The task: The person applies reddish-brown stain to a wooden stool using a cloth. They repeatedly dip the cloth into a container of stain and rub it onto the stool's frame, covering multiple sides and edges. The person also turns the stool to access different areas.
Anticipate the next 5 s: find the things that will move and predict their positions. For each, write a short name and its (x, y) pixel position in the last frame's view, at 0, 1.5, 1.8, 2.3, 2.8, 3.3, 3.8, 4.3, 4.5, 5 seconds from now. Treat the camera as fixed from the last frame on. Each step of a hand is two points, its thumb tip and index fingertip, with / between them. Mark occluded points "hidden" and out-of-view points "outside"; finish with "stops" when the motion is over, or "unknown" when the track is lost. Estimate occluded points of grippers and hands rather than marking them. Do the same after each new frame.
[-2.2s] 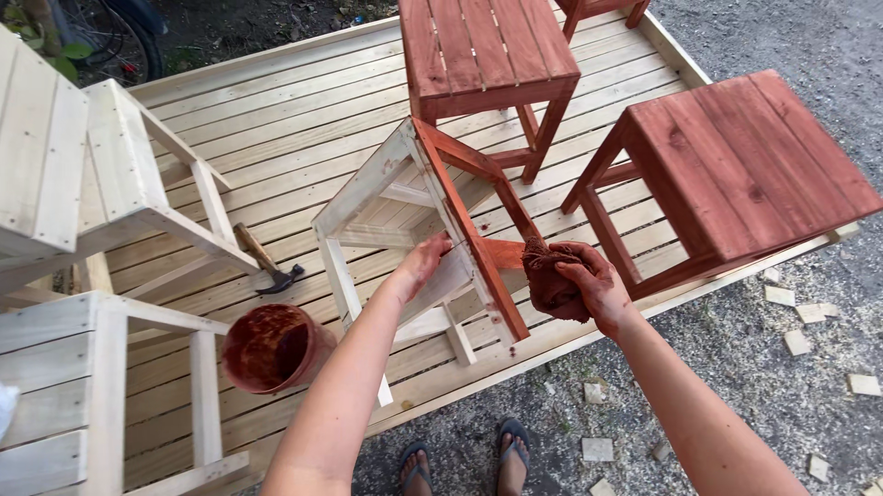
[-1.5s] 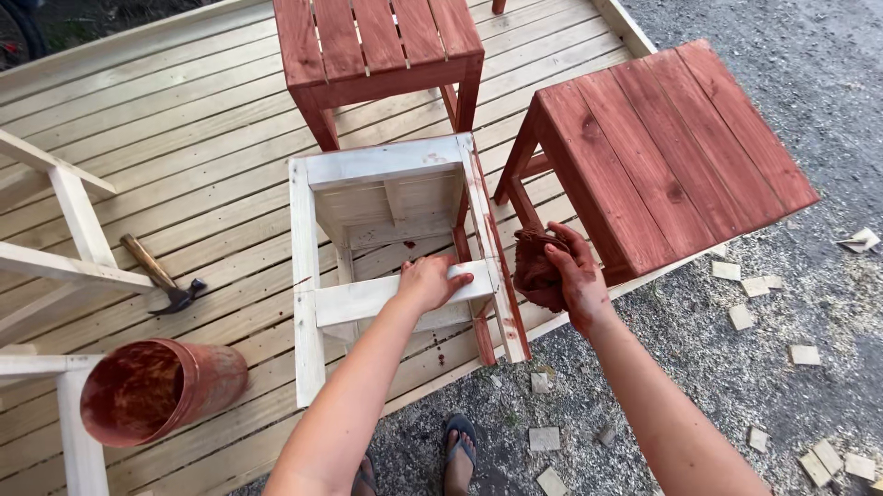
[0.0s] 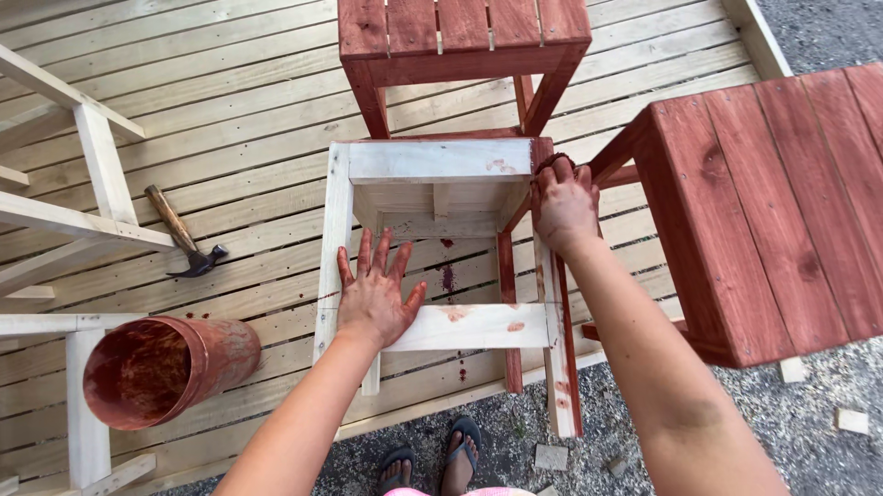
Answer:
stain-soaked reddish-brown cloth: (555, 174) (578, 350) (562, 374) (583, 338) (510, 149) (479, 122) (490, 142) (525, 236) (538, 279) (569, 383)
left hand: (422, 284)/(406, 240) (411, 284)/(389, 302) (389, 294)/(370, 310) (398, 287)/(372, 259) (383, 301)/(353, 273) (382, 301)/(354, 275) (385, 296)/(356, 269) (392, 283)/(362, 254) (394, 281)/(366, 252) (395, 279)/(366, 247)
right hand: (540, 196)/(545, 176) (551, 367)/(557, 363) (537, 393)/(545, 390) (584, 321)/(590, 297) (512, 116)/(512, 103) (458, 119)/(472, 118) (482, 142)/(488, 134) (513, 234)/(520, 223) (525, 276)/(529, 264) (552, 383)/(559, 369)

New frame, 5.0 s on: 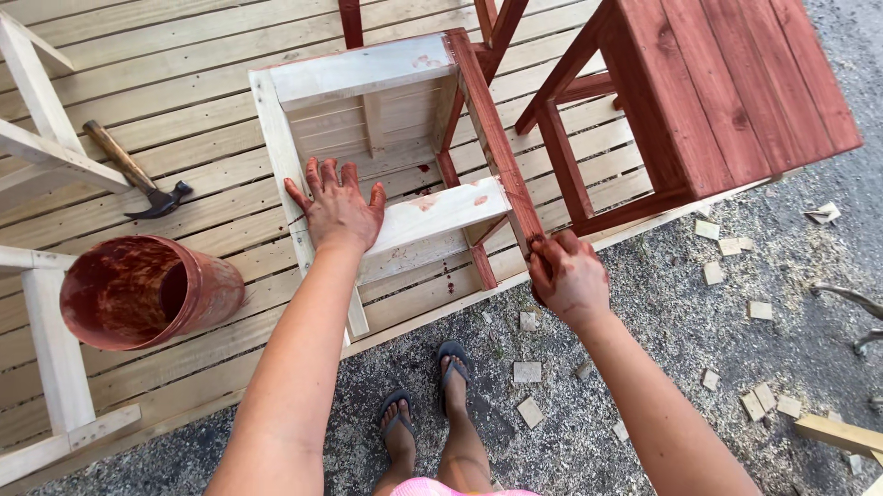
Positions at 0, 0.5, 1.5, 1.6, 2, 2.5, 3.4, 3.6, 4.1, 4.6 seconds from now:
stain-soaked reddish-brown cloth: (546, 259) (537, 172) (401, 71) (354, 83) (304, 106) (464, 46) (393, 49) (462, 55) (464, 66) (349, 103)
left hand: (379, 188)/(346, 163) (359, 164)/(325, 146) (295, 127)/(255, 110) (292, 126)/(251, 109) (281, 124)/(242, 110) (288, 126)/(249, 114) stops
right hand: (533, 261)/(537, 250) (532, 147)/(532, 139) (383, 79)/(398, 75) (336, 91)/(348, 86) (281, 95)/(293, 86) (447, 50)/(465, 47) (401, 45)/(386, 21) (465, 27)/(475, 10) (440, 83)/(475, 34) (343, 106)/(342, 86)

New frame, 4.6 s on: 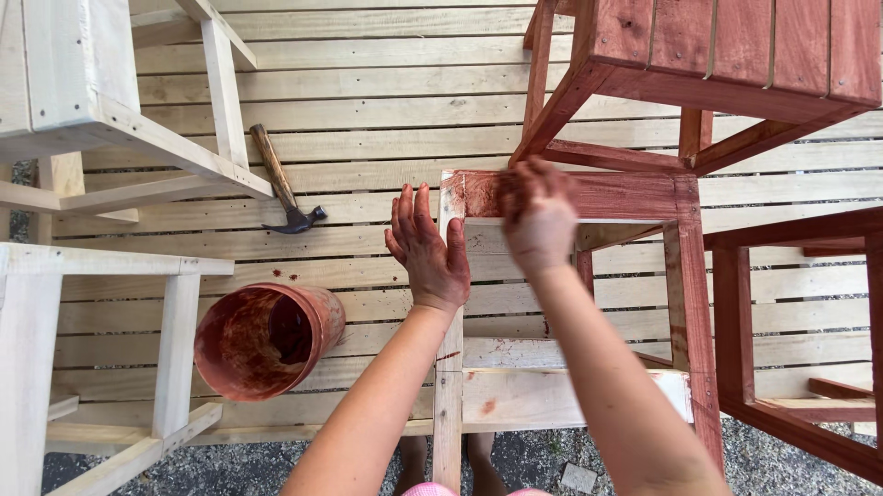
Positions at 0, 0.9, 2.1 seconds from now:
stain-soaked reddish-brown cloth: (521, 193) (688, 192) (435, 159)
left hand: (459, 220)/(421, 186) (451, 217)/(408, 184) (395, 209)/(353, 194)
right hand: (514, 195)/(521, 172) (704, 160)/(718, 150) (412, 172)/(420, 167)

